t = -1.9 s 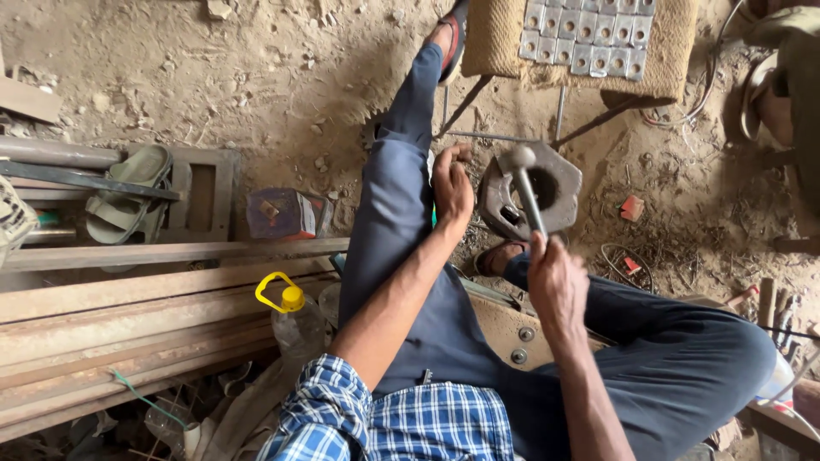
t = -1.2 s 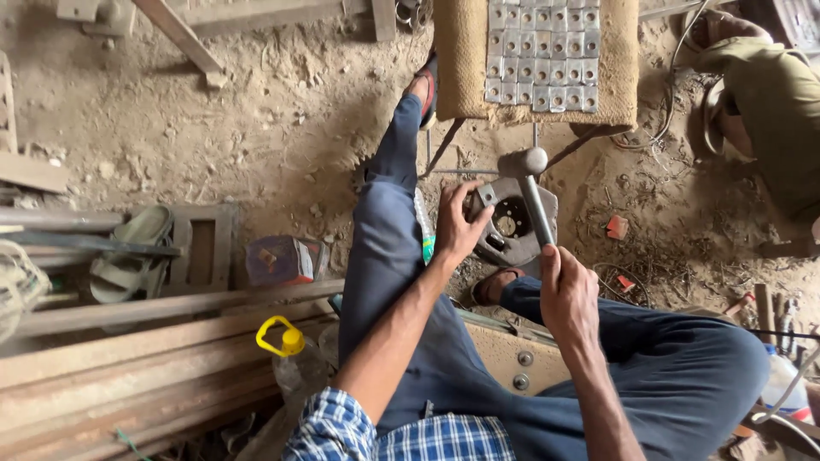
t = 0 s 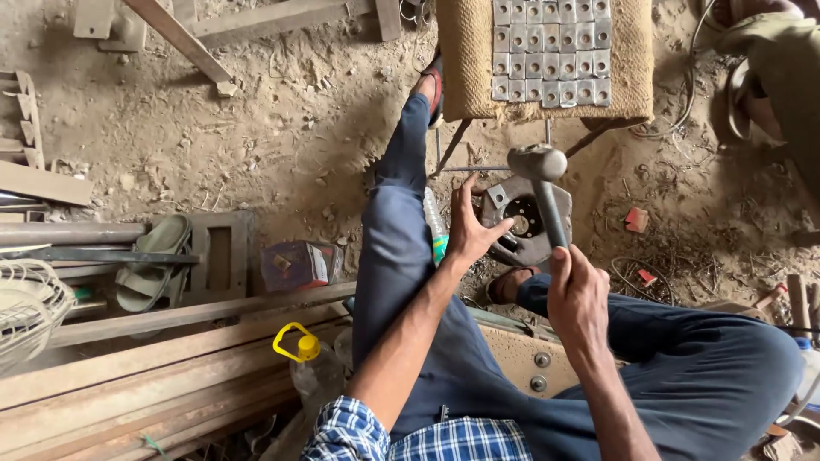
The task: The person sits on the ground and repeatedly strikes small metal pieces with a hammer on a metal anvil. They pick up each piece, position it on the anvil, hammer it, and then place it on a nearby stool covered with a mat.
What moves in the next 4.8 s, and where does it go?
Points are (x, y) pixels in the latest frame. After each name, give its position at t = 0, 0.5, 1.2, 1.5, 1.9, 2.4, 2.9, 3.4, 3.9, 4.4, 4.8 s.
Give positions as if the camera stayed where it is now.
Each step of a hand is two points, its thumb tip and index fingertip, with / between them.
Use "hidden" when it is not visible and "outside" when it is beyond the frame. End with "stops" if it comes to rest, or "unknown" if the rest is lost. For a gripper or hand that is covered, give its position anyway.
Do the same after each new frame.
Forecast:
ball-peen hammer: (548, 207) (524, 218) (532, 240) (520, 233) (516, 232) (520, 241) (496, 271) (490, 282) stops
small metal plate with hole: (497, 196) (492, 212) (462, 190) (456, 191) (457, 199) (481, 78) outside outside outside outside outside
left hand: (512, 220)/(475, 174) (506, 220)/(476, 174) (460, 193)/(456, 187) (451, 194)/(453, 185) (462, 197)/(455, 183) (461, 81)/(456, 67) outside outside outside outside outside
right hand: (557, 250)/(555, 265) (544, 251)/(547, 267) (549, 278)/(552, 283) (541, 275)/(545, 274) (536, 274)/(542, 272) (539, 283)/(542, 282) (515, 317)/(522, 305) (505, 323)/(512, 317) (505, 317)/(516, 319) (504, 329)/(508, 312) (504, 324)/(517, 314)

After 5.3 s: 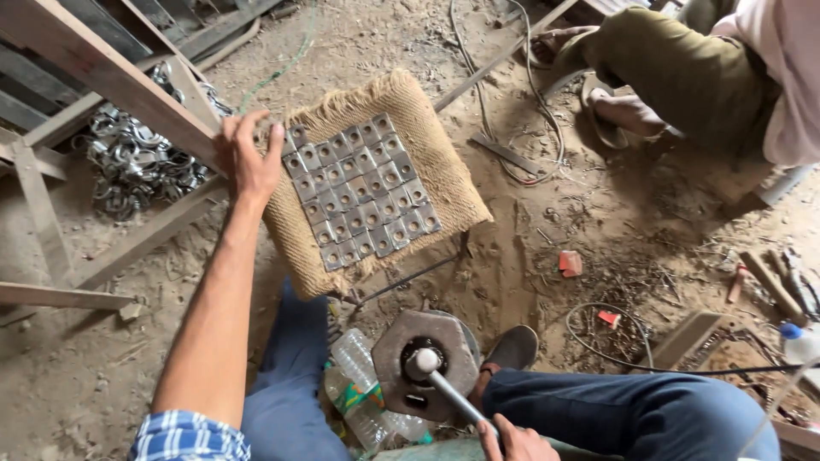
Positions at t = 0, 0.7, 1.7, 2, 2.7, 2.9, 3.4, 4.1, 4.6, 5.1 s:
ball-peen hammer: (447, 389) (449, 366) (455, 347) (455, 348) (454, 351) (454, 348) (447, 355) (460, 352) stops
small metal plate with hole: hidden hidden hidden hidden hidden hidden (411, 377) (383, 341) (386, 349) (407, 355)
left hand: (280, 130)/(267, 118) (418, 392)/(412, 370) (427, 372)/(423, 365) (434, 368)/(418, 360) (424, 367)/(418, 364) (422, 374)/(420, 372) (403, 369)/(402, 365) (383, 352)/(375, 340) (383, 360)/(379, 355) (405, 362)/(399, 350)
right hand: (482, 426)/(494, 415) (482, 402)/(488, 391) (482, 381)/(487, 390) (481, 383)/(484, 390) (481, 385)/(485, 390) (481, 383)/(481, 386) (475, 390)/(477, 400) (485, 386)/(489, 396) stops

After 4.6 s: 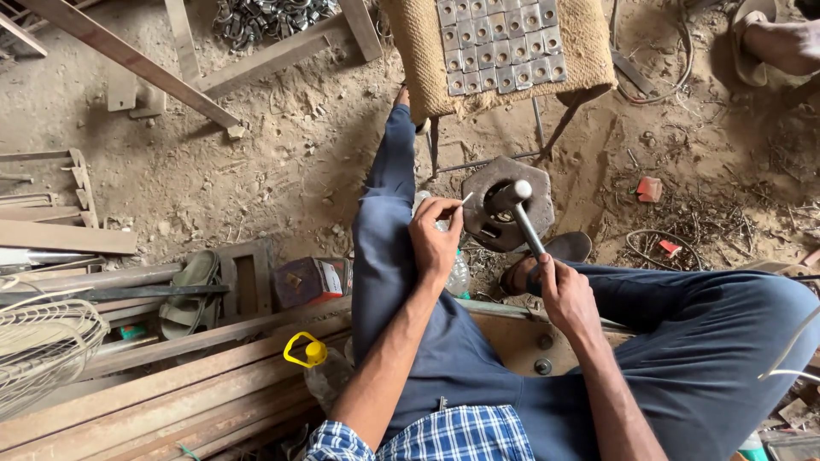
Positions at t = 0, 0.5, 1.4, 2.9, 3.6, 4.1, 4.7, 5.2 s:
ball-peen hammer: (527, 225) (525, 225) (530, 225) (531, 199) (502, 212) (507, 207) (513, 208) (515, 208)
small metal plate with hole: (465, 200) (480, 213) (477, 182) (485, 187) (462, 190) (467, 184) (473, 183) (478, 184)
left hand: (460, 208)/(458, 203) (476, 219)/(473, 207) (481, 217)/(474, 183) (485, 219)/(482, 198) (459, 220)/(459, 193) (463, 218)/(457, 191) (468, 218)/(469, 190) (469, 217)/(470, 189)
right hand: (543, 254)/(539, 269) (543, 253)/(538, 269) (548, 253)/(543, 268) (539, 244)/(553, 258) (512, 245)/(526, 256) (518, 241)/(524, 248) (523, 241)/(526, 244) (525, 241)/(526, 242)

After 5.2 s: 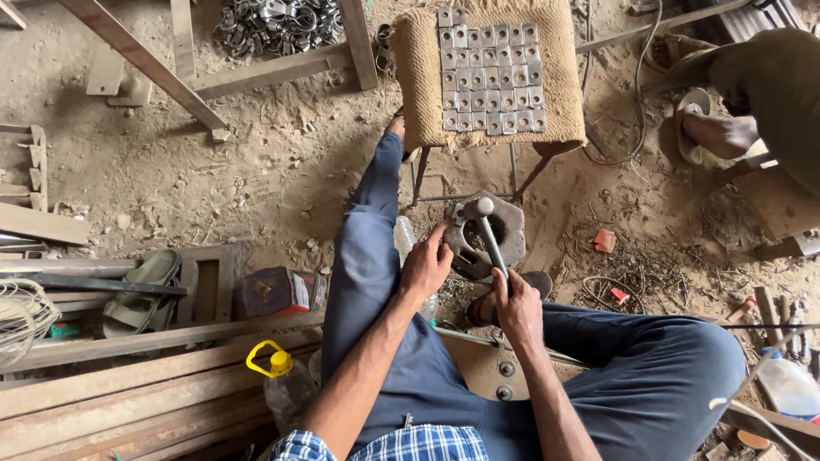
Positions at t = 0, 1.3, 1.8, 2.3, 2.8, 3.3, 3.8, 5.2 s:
ball-peen hammer: (491, 241) (480, 239) (480, 238) (481, 239) (484, 237) (495, 239) (498, 235) (514, 253)
left hand: (447, 244)/(450, 218) (433, 245)/(440, 219) (437, 243)/(444, 216) (436, 243)/(443, 216) (440, 243)/(442, 218) (457, 246)/(455, 221) (467, 249)/(461, 218) (447, 212)/(444, 207)
right hand: (497, 272)/(498, 274) (487, 268)/(492, 276) (488, 269)/(491, 276) (489, 269)/(492, 276) (490, 270)/(494, 277) (502, 270)/(506, 285) (508, 269)/(520, 285) (521, 283)/(528, 302)

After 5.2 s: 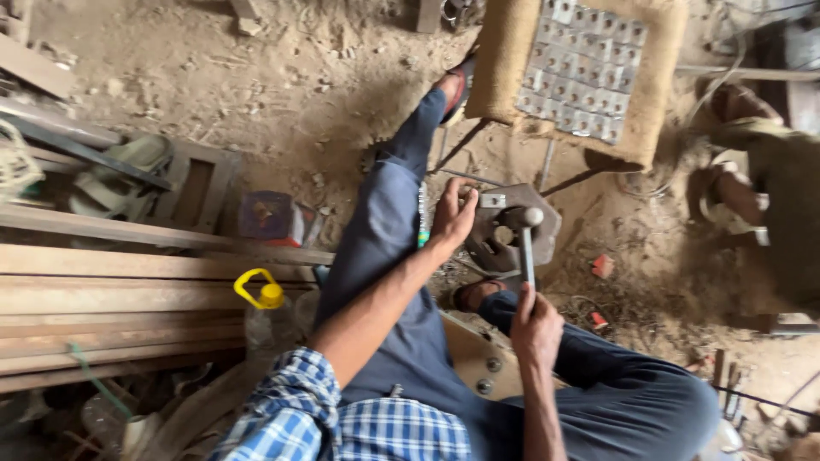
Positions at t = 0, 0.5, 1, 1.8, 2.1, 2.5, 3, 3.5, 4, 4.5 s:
ball-peen hammer: (527, 251) (518, 225) (517, 227) (503, 248) (503, 250) (507, 252) (515, 253) (527, 239) (510, 226) (510, 249)
small metal plate with hole: (492, 200) (495, 204) (485, 199) (473, 190) (472, 212) (482, 203) (487, 199) (496, 202) (486, 203) (474, 199)
left hand: (475, 189)/(472, 183) (457, 195)/(466, 187) (477, 201)/(476, 195) (466, 196)/(463, 193) (480, 214)/(476, 209) (486, 219)/(488, 205) (480, 190)/(479, 183) (464, 200)/(478, 188) (472, 195)/(480, 188) (473, 203)/(476, 183)
right hand: (526, 283)/(523, 302) (523, 263)/(523, 282) (523, 267)/(515, 287) (505, 290)/(507, 296) (503, 291)/(505, 298) (507, 293)/(511, 296) (514, 288)/(512, 296) (529, 281)/(523, 294) (511, 266)/(518, 284) (509, 289)/(513, 290)

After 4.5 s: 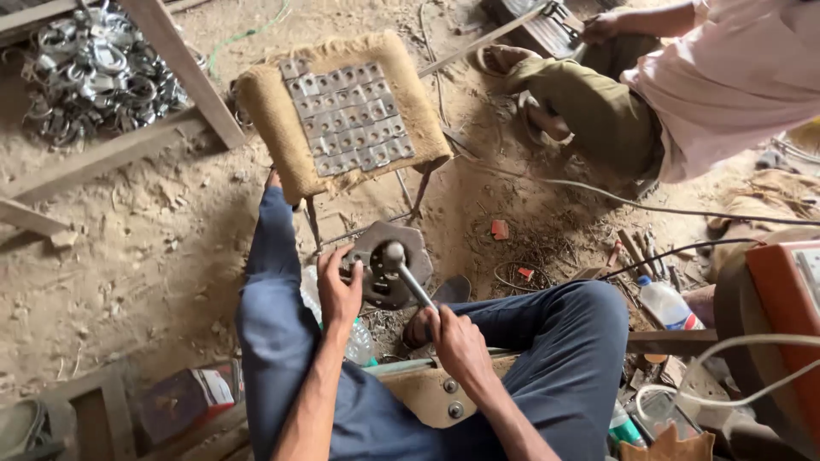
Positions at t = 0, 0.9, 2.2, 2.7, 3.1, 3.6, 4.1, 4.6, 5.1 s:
ball-peen hammer: (411, 280) (409, 284) (408, 283) (408, 284) (407, 284) (405, 285) (411, 280) (419, 278) (416, 257)
small metal plate with hole: (356, 260) (360, 261) (351, 260) (351, 259) (351, 258) (350, 256) (359, 256) (369, 251) (377, 249)
right hand: (431, 314)/(437, 311) (429, 316)/(438, 321) (428, 315)/(437, 319) (428, 315)/(436, 319) (425, 314)/(434, 322) (423, 317)/(433, 315) (437, 324)/(426, 283) (436, 317)/(431, 282) (436, 297)/(431, 264)

